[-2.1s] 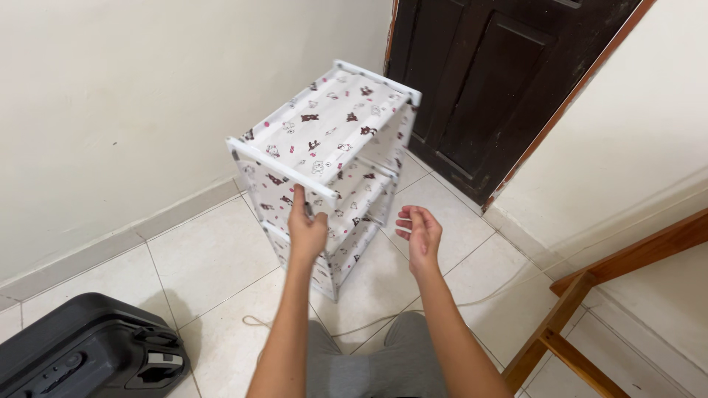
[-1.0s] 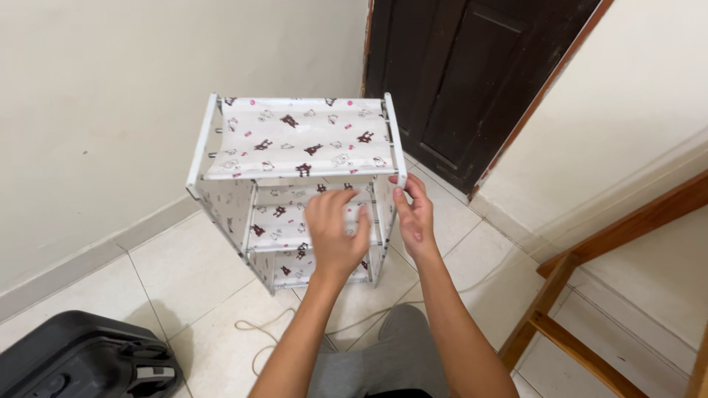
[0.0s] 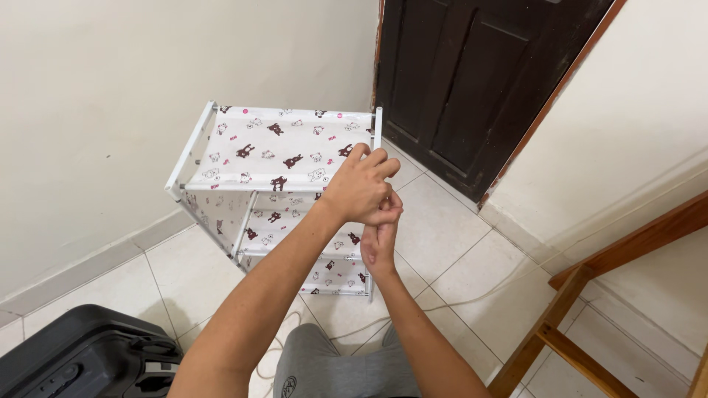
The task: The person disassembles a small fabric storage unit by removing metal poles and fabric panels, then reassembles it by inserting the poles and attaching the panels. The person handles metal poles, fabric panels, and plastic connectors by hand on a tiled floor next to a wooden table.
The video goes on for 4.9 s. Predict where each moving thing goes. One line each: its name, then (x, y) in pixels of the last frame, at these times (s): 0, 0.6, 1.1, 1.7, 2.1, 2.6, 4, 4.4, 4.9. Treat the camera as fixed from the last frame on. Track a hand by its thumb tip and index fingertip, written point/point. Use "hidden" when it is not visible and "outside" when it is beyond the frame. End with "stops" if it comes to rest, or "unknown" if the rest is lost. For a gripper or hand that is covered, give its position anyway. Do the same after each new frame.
patterned fabric storage rack: (285, 199) (283, 200) (283, 200) (283, 201) (276, 200) (266, 213) (293, 197) (271, 206) (275, 209)
bear-print fabric panel: (285, 148) (284, 148) (283, 148) (286, 149) (281, 147) (266, 165) (276, 131) (249, 155) (271, 170)
white plastic connector bar: (378, 135) (379, 137) (375, 138) (378, 140) (376, 142) (363, 143) (304, 176) (249, 209) (255, 203)
white plastic connector bar: (190, 146) (190, 145) (187, 145) (192, 145) (189, 144) (169, 171) (224, 85) (228, 86) (236, 91)
left hand: (395, 213)/(373, 200) (397, 215)/(375, 200) (392, 216)/(375, 199) (389, 232)/(374, 200) (388, 240)/(358, 205) (378, 220)/(364, 199) (274, 196)/(286, 169) (358, 206)/(331, 192) (350, 208)/(315, 198)
right hand: (376, 212)/(384, 189) (371, 220)/(383, 200) (366, 216)/(375, 200) (361, 225)/(384, 200) (364, 224)/(367, 225) (363, 223)/(365, 226) (353, 169)/(346, 169) (331, 210)/(325, 204) (328, 211)/(323, 217)

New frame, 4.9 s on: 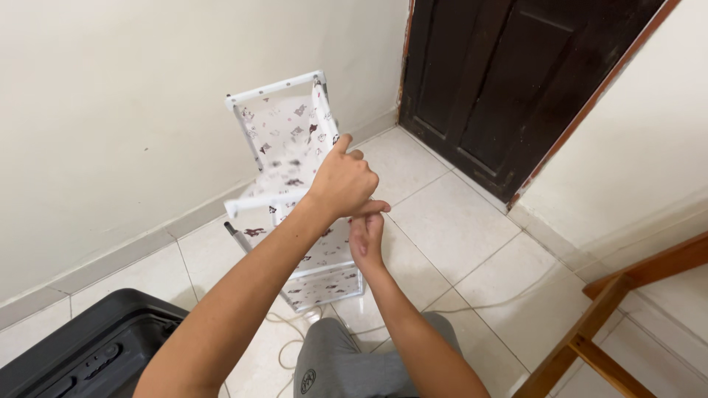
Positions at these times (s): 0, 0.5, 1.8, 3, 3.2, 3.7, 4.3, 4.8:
patterned fabric storage rack: (299, 205) (298, 200) (313, 196) stops
bear-print fabric panel: (304, 166) (294, 165) (486, 137) hidden hidden hidden outside outside
white plastic connector bar: (288, 198) (279, 204) (422, 211) hidden hidden hidden hidden outside
white plastic connector bar: (274, 87) (274, 86) (540, 160) hidden hidden hidden hidden hidden
gray metal pole: hidden hidden (537, 109) hidden hidden hidden outside outside
gray metal pole: hidden hidden (485, 85) outside outside hidden outside outside
left hand: (382, 206)/(347, 196) (388, 197)/(350, 197) (364, 94)/(377, 147) outside unknown
right hand: (358, 208)/(352, 214) (379, 168)/(362, 176) (506, 148)/(464, 124) unknown

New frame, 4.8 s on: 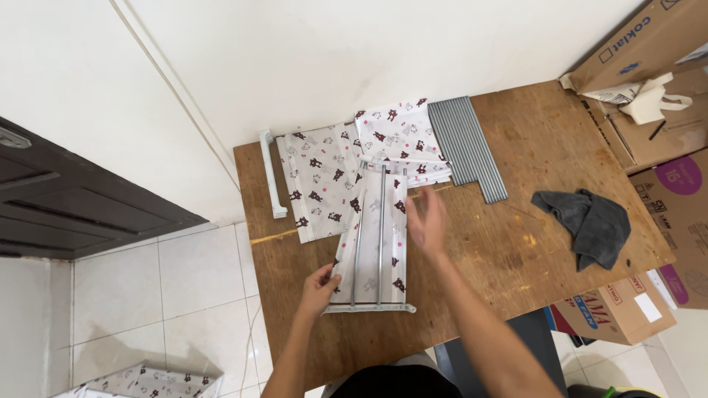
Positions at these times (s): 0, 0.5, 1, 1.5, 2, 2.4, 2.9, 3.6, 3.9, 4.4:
bear-print fabric panel: (373, 238) (362, 252) (358, 271) stops
white plastic connector bar: (368, 308) (357, 317) (343, 337) (335, 327) stops
white plastic connector bar: hidden hidden (508, 88) (451, 209) (375, 258) (368, 241) (289, 185) (265, 181) (265, 180) (268, 175)
gray metal pole: hidden (353, 195) (406, 131) (378, 118) (237, 162) (153, 126) (296, 179) (241, 216) (239, 217) (343, 173)
gray metal pole: (382, 234) (369, 247) (363, 272) (365, 278) stops
gray metal pole: (358, 234) (343, 248) (340, 261) stops
left hand: (340, 277)/(340, 267) (326, 291)/(325, 282) (305, 292)/(304, 284) (348, 246)/(332, 228) (337, 174)/(343, 172) (229, 195)/(245, 201) (310, 243)/(311, 255) (265, 268)/(275, 273) (261, 271)/(274, 272) (338, 236)/(352, 244)
right hand: (404, 201)/(421, 185) (364, 134)/(365, 133) (469, 32)/(465, 42) (480, 134)/(465, 139) (362, 166)/(350, 179) (378, 175)/(370, 177) (292, 185)/(282, 189) (262, 176)/(268, 173) (263, 171)/(272, 170) (346, 217)/(341, 220)

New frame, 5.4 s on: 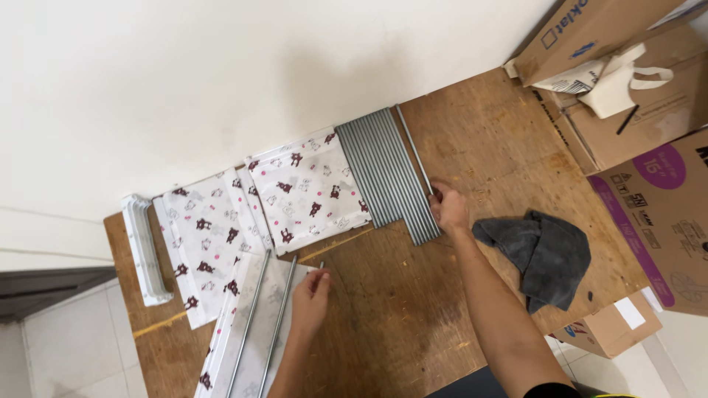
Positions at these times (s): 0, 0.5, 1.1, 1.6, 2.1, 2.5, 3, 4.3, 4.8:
bear-print fabric panel: (254, 332) (254, 332) (265, 316) (257, 334) (243, 341) (259, 333) (284, 340) (305, 356) (305, 356)
white plastic connector bar: outside outside (216, 392) outside outside (163, 372) (178, 375) (182, 352) (180, 350)
gray metal pole: (278, 329) (278, 329) (279, 318) (270, 340) (249, 344) (262, 341) (285, 348) (413, 168) (487, 137)
gray metal pole: (248, 326) (248, 326) (262, 295) (258, 313) (235, 309) (261, 297) (279, 304) (263, 303) (260, 310)
pair of gray metal poles: hidden hidden (427, 155) (427, 155) (427, 155) (427, 155) (427, 155) (427, 155) (498, 152)
left hand: (327, 275)/(330, 272) (228, 308)/(221, 304) (212, 371)/(205, 368) (195, 384)/(183, 386) (153, 360)/(166, 363) (177, 342)/(196, 347) (196, 357)/(213, 354) (197, 345)/(201, 353) unknown
right hand: (434, 199)/(434, 186) (384, 206)/(388, 190) (294, 313)/(281, 311) (284, 333)/(268, 332) (257, 347)/(255, 343) (268, 348)/(274, 340) (287, 353)/(300, 343) (432, 223)/(437, 206) (518, 196)/(518, 176)

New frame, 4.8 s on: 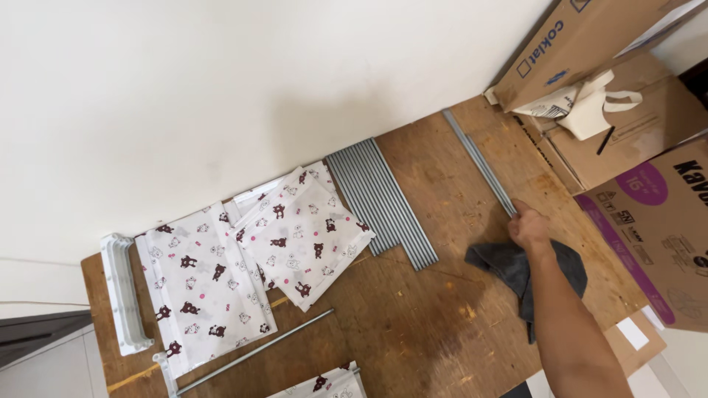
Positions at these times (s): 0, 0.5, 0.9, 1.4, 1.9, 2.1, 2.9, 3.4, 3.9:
white plastic connector bar: (157, 390) (157, 385) (150, 383) (150, 383) (150, 383) (150, 383) (150, 383) (149, 384) (131, 384)
gray metal pole: (480, 161) (424, 171) (407, 184) (405, 200) (403, 198) (403, 196) (393, 197) stops
gray metal pole: (247, 343) (245, 353) (242, 350) (242, 350) (242, 350) (242, 350) (242, 350) (251, 328) (246, 339)
pair of gray metal poles: (490, 177) (408, 183) (400, 186) (400, 201) (398, 200) (398, 198) (388, 199) stops
right hand: (512, 219)/(511, 200) (451, 211)/(449, 198) (433, 232)/(431, 209) (429, 238)/(424, 223) (431, 246)/(421, 226) (426, 241)/(422, 226) (346, 262)/(348, 251) (254, 332)/(254, 324) (237, 342)/(257, 339)

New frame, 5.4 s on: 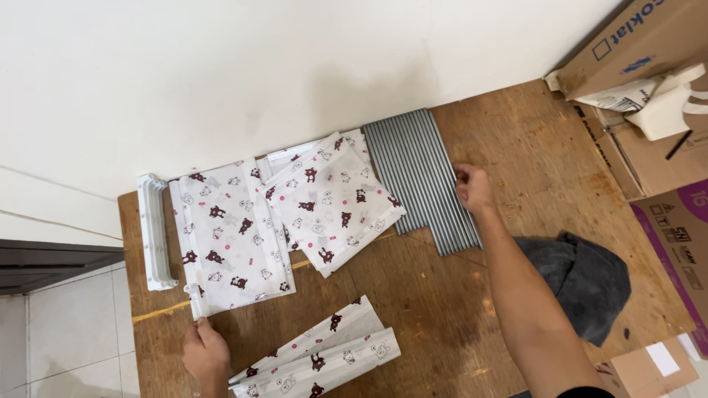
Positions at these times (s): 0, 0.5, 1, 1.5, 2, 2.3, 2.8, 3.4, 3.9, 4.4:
bear-print fabric panel: (321, 354) (326, 343) (320, 318) (334, 308) (351, 200) (247, 220) (266, 276) (226, 227) (232, 227) (234, 228)
white plastic connector bar: (205, 332) (210, 323) (188, 310) (102, 343) (140, 353) (167, 357) stops
gray metal pole: hidden hidden (290, 321) (233, 347) (259, 371) (281, 366) stops
left hand: (201, 320)/(206, 325) (210, 311)/(208, 308) (195, 281)/(203, 277) (119, 308)/(129, 303) (154, 332)/(168, 330) (179, 336)/(168, 337) (214, 298)/(217, 290) (215, 264)/(187, 246) (256, 289)/(234, 263) (255, 289)/(234, 265)
right hand: (463, 185)/(456, 169) (423, 200)/(415, 185) (286, 330)/(286, 316) (323, 321)/(317, 313) (351, 229)/(364, 229) (263, 228)/(254, 218) (292, 246)/(291, 244) (296, 217)/(303, 193) (307, 233)/(319, 205) (345, 252)/(319, 211)

